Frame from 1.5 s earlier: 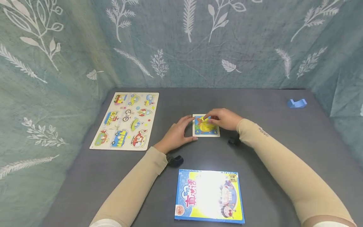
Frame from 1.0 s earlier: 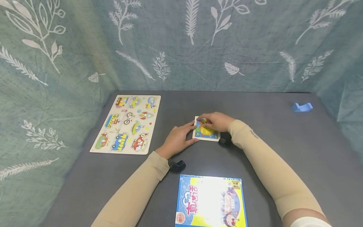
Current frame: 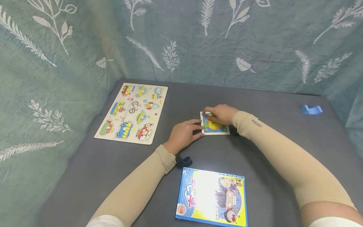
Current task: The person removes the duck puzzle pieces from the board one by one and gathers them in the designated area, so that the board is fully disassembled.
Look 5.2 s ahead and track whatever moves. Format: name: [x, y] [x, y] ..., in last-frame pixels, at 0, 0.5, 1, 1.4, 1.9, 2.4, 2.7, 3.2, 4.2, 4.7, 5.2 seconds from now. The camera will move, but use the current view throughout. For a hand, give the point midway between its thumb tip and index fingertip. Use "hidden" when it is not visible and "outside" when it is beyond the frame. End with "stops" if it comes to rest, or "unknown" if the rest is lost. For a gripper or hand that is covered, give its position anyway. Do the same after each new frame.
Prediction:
blue and red jigsaw piece with duck beak: [206, 118] [206, 118] [208, 116] [219, 107] [246, 116] [247, 117] stops
yellow jigsaw piece with duck head: [215, 118] [215, 118] [215, 118] [215, 118] [215, 118] [215, 118] [215, 118] [216, 119] [219, 114] [258, 114] [262, 121]
right hand: [197, 118] [197, 116] [200, 116] [212, 109] [237, 114] [228, 113] [202, 119] [203, 120] [205, 114] [246, 114] [239, 114]

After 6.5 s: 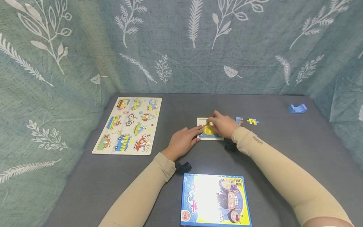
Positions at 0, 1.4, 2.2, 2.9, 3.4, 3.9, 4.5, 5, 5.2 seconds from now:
blue corner jigsaw piece with green and pink patches: hidden [213, 123] [216, 121] [261, 113] [267, 123] stops
right hand: [201, 126] [203, 124] [204, 123] [245, 114] [256, 123] [235, 115] [197, 129] stops

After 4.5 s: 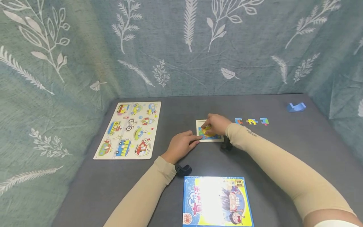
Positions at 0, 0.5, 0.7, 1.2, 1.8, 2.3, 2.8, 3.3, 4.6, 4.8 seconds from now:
blue, orange and yellow edge jigsaw piece: [202, 131] [203, 130] [203, 129] [236, 131] [240, 134] stops
yellow jigsaw piece with duck body: [209, 130] [209, 130] [209, 130] [209, 130] [209, 130] [209, 130] [208, 129] [218, 117] hidden hidden
right hand: [196, 131] [196, 129] [196, 129] [225, 129] [230, 133] [202, 127] [199, 132] [207, 120] [209, 128] [207, 129]

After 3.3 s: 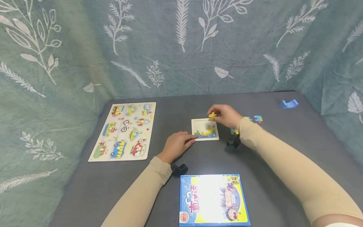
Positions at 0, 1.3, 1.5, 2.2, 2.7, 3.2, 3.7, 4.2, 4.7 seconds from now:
yellow jigsaw piece with duck body: [213, 115] hidden hidden [249, 130] stops
yellow and pink jigsaw piece with duck tail: [212, 129] [212, 128] [213, 126] [232, 116] [260, 128] stops
right hand: [202, 119] [205, 126] [203, 128] [224, 117] [251, 128] [247, 129] [195, 131] [190, 136] [190, 134]

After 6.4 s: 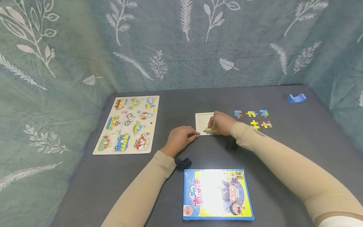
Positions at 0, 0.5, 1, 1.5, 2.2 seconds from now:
orange and blue jigsaw piece with duck belly: [209, 131] [210, 124] [258, 139] hidden hidden
right hand: [202, 131] [206, 126] [249, 141] [211, 127] unknown

